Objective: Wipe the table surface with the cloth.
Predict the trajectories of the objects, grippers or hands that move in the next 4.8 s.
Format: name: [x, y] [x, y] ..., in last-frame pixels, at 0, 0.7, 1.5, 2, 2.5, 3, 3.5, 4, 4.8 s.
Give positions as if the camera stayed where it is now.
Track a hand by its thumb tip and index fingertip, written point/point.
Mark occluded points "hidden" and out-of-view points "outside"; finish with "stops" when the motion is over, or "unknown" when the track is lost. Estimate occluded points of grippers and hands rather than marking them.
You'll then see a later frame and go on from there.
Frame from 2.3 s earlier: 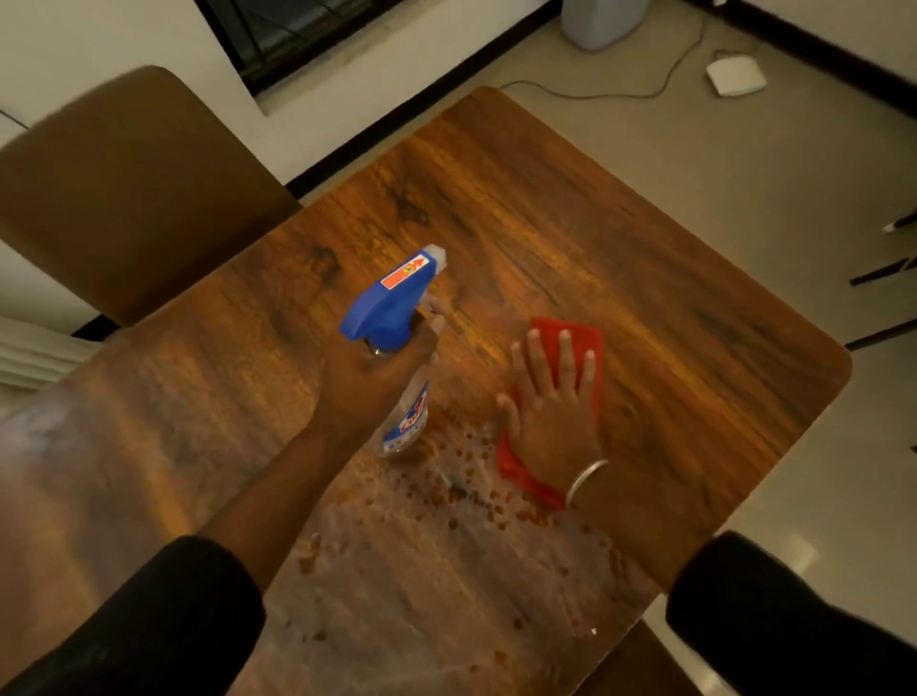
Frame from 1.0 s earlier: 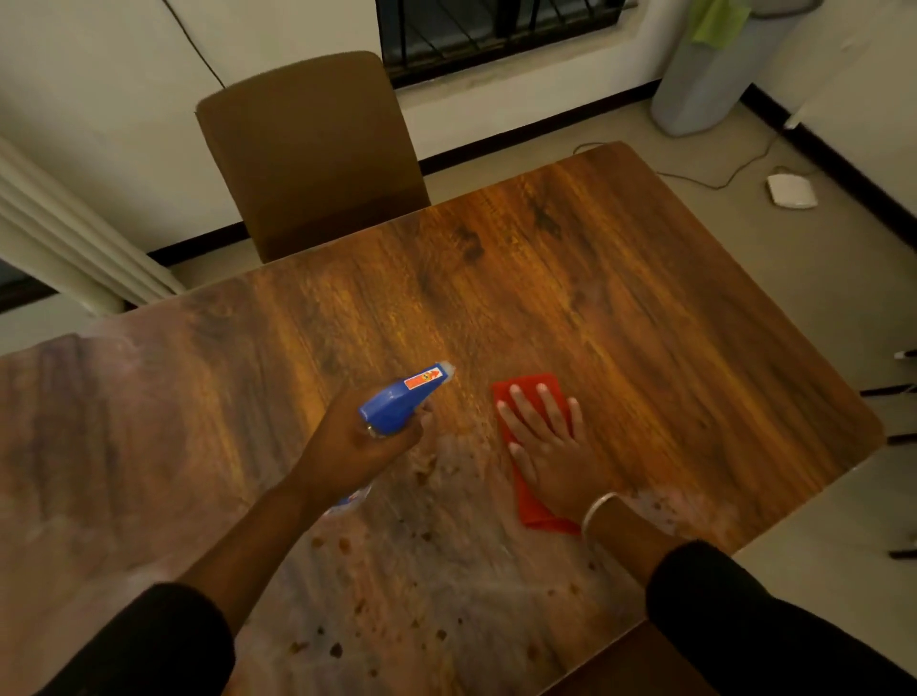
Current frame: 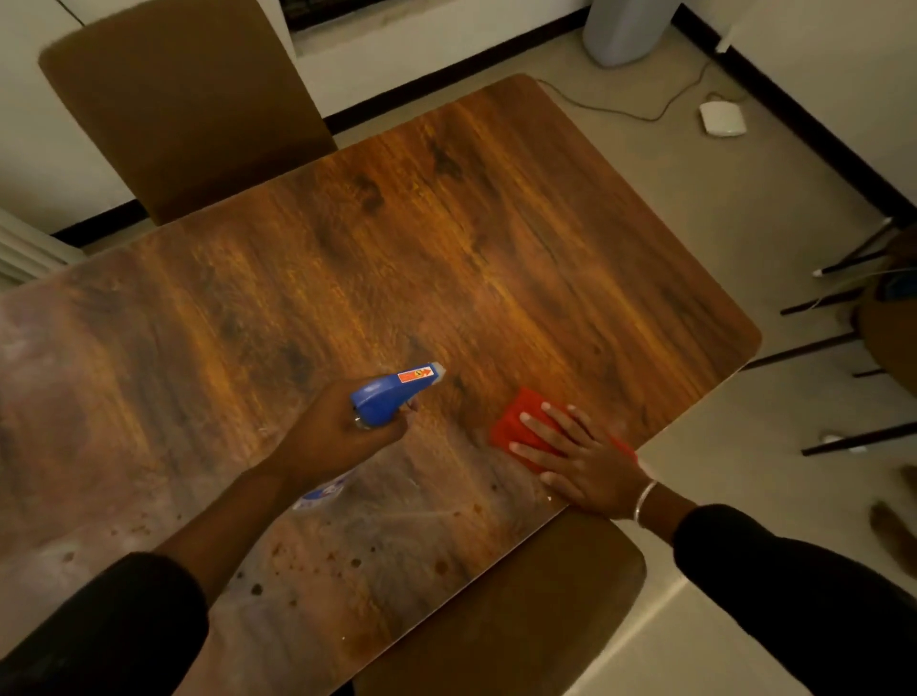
spray bottle with blue trigger head: [372, 418] [338, 431] [271, 600] [221, 613] [157, 630] [128, 615] [127, 610] [171, 560] [248, 529]
red cloth: [559, 445] [577, 402] [483, 428] [391, 538] [364, 509] [344, 428] [378, 426] [494, 463] [450, 517]
left hand: [408, 417]/[417, 400] [376, 424]/[382, 410] [301, 607]/[295, 594] [253, 613]/[254, 588] [195, 621]/[197, 594] [167, 607]/[171, 578] [174, 593]/[172, 566] [215, 541]/[214, 519] [292, 516]/[291, 496]
right hand: [544, 470]/[519, 436] [560, 406]/[548, 369] [462, 414]/[450, 381] [374, 581]/[357, 523] [318, 536]/[311, 478] [308, 424]/[315, 374] [339, 426]/[345, 383] [463, 451]/[471, 409] [419, 499]/[449, 451]

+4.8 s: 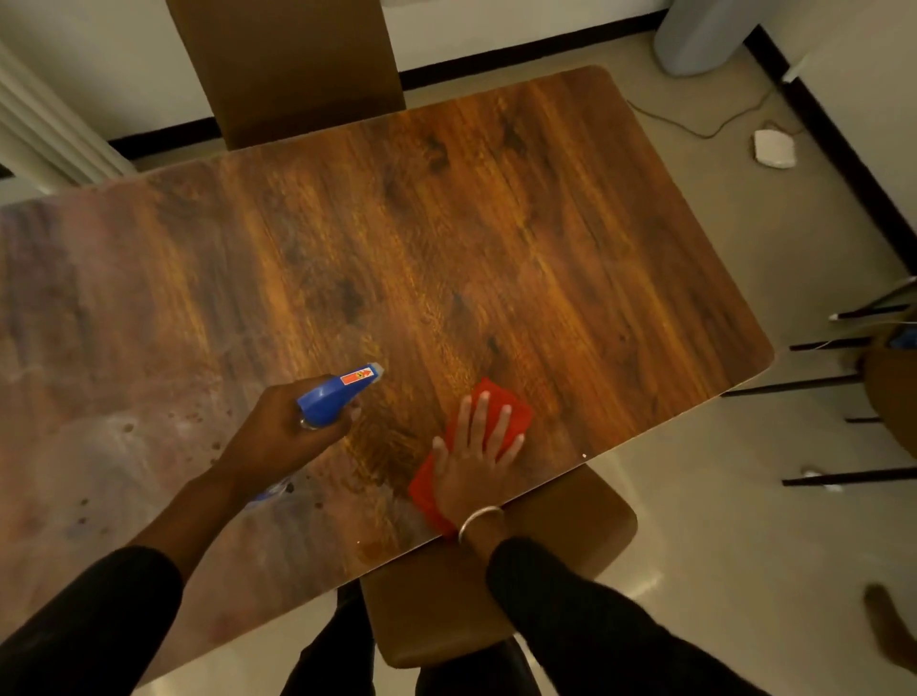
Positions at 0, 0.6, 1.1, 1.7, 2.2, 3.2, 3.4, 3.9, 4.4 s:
spray bottle with blue trigger head: [317, 418] [274, 413] [162, 465] [28, 515] outside [16, 531] outside outside outside
red cloth: [470, 456] [413, 478] [356, 450] [291, 425] [275, 391] [388, 509] [313, 544] [273, 486] [209, 558]
left hand: [353, 415]/[355, 398] [312, 405]/[312, 398] [203, 450]/[204, 428] [82, 498]/[77, 477] [19, 506]/[15, 489] [74, 520]/[53, 507] [39, 527]/[31, 512] outside outside
right hand: [445, 435]/[478, 399] [372, 481]/[392, 426] [314, 452]/[337, 401] [260, 421]/[266, 375] [244, 385]/[260, 337] [367, 477]/[422, 468] [279, 529]/[318, 486] [235, 483]/[253, 427] [182, 570]/[166, 517]

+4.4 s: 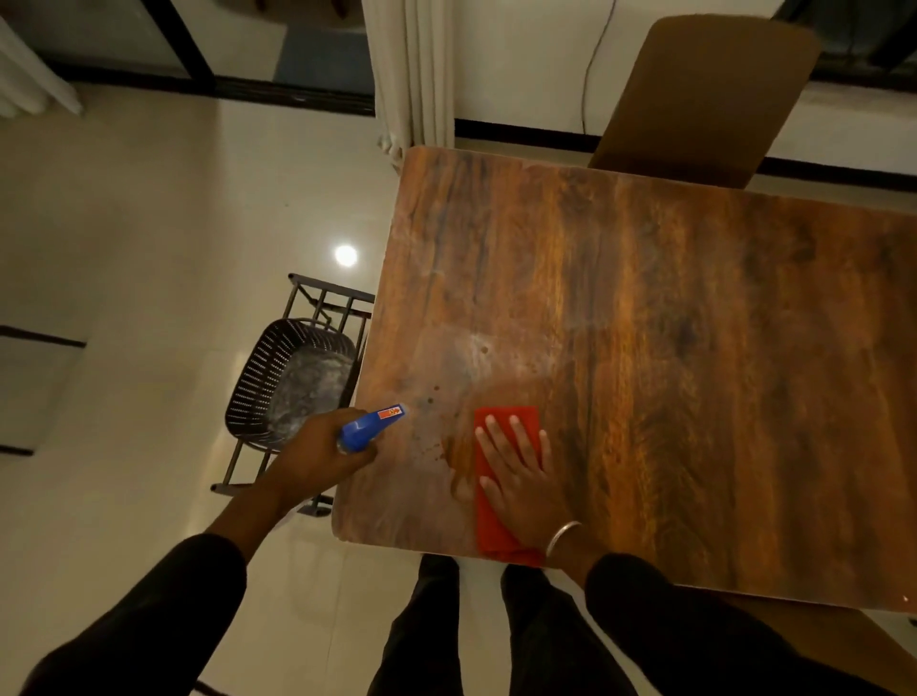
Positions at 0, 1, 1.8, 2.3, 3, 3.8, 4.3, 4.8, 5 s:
spray bottle with blue trigger head: [354, 441] [282, 434] [306, 388] [320, 371] [428, 371] [396, 352] [372, 335] [375, 315] [356, 297]
red cloth: [510, 484] [376, 509] [431, 426] [422, 483] [574, 523] [600, 367] [568, 366] [461, 366] [584, 339]
left hand: [373, 449]/[379, 439] [318, 426]/[306, 423] [339, 382]/[331, 369] [354, 366]/[351, 351] [454, 374]/[459, 360] [424, 357]/[425, 343] [388, 349]/[388, 335] [397, 321]/[398, 306] [380, 301]/[379, 285]
right hand: [487, 480]/[487, 432] [355, 534]/[339, 479] [407, 433]/[397, 389] [396, 494]/[394, 445] [547, 513]/[568, 468] [581, 343]/[602, 313] [551, 350]/[568, 314] [441, 365]/[439, 322] [569, 322]/[589, 296]

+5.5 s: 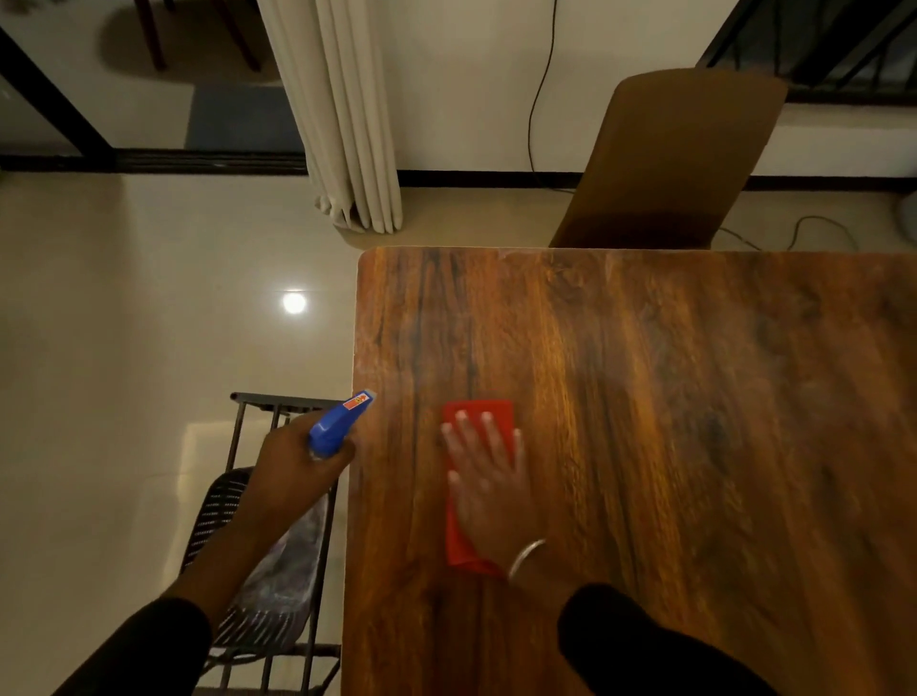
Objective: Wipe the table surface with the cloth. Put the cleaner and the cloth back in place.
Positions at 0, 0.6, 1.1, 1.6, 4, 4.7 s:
spray bottle with blue trigger head: [321, 449] [315, 411] [289, 420] [332, 489] hidden [224, 609]
red cloth: [480, 485] [458, 387] [408, 290] [480, 516] [339, 557] [253, 519]
left hand: [353, 443]/[345, 446] [345, 402]/[336, 399] [321, 418]/[313, 406] [373, 463]/[365, 472] unknown
right hand: [455, 476]/[451, 427] [432, 376]/[432, 335] [378, 290]/[385, 255] [450, 529]/[440, 477] [345, 546]/[360, 499] [270, 504]/[285, 469]

